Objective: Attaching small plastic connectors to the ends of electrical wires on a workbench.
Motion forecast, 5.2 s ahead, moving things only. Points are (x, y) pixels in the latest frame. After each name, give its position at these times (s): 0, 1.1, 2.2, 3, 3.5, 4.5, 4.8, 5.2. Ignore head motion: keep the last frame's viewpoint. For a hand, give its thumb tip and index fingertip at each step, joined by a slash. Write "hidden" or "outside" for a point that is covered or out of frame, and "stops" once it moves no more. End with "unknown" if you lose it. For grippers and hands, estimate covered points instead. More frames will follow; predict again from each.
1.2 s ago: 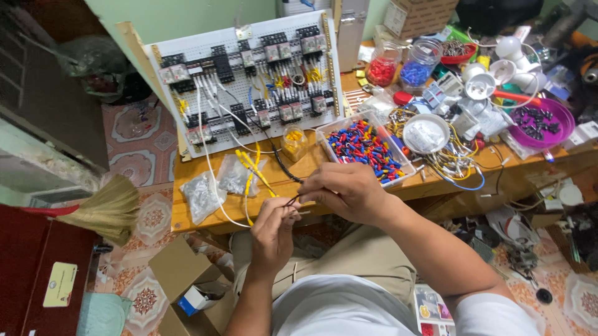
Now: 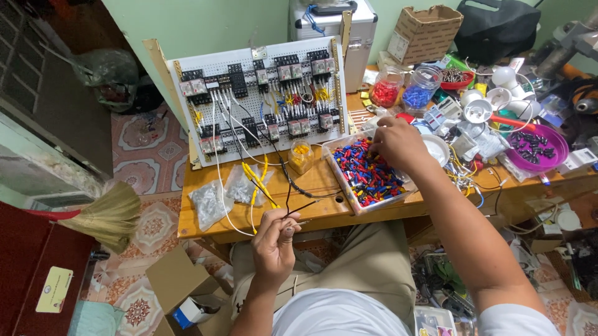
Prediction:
bunch of black and white wires: (287, 214) (300, 220) (288, 217) (286, 216) (291, 218) (297, 217) (299, 217) (303, 218)
small yellow connector: hidden hidden hidden hidden (364, 158) (328, 217) (323, 220) (323, 226)
left hand: (288, 228)/(296, 227) (304, 229)/(310, 230) (285, 230)/(296, 227) (284, 230)/(294, 229) (290, 227)/(299, 233) (299, 225)/(304, 227) (300, 226)/(304, 229) (306, 226)/(307, 228)
right hand: (367, 147)/(376, 145) (332, 180)/(326, 176) (370, 138)/(367, 136) (370, 129)/(373, 130) (371, 154)/(361, 150) (336, 214)/(329, 214) (329, 222)/(325, 218) (334, 229)/(328, 227)

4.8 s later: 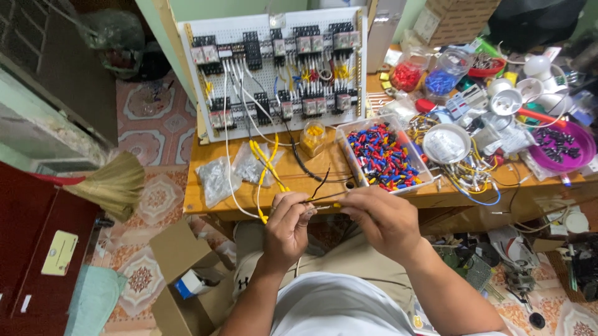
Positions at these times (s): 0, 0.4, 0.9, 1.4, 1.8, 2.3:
small yellow connector: (336, 205) (335, 211) (311, 211) stops
right hand: (343, 207)/(338, 203) (348, 215)/(340, 213) (359, 213)/(362, 199) (391, 138)/(387, 138) (385, 139)/(384, 137) (384, 144)/(387, 141)

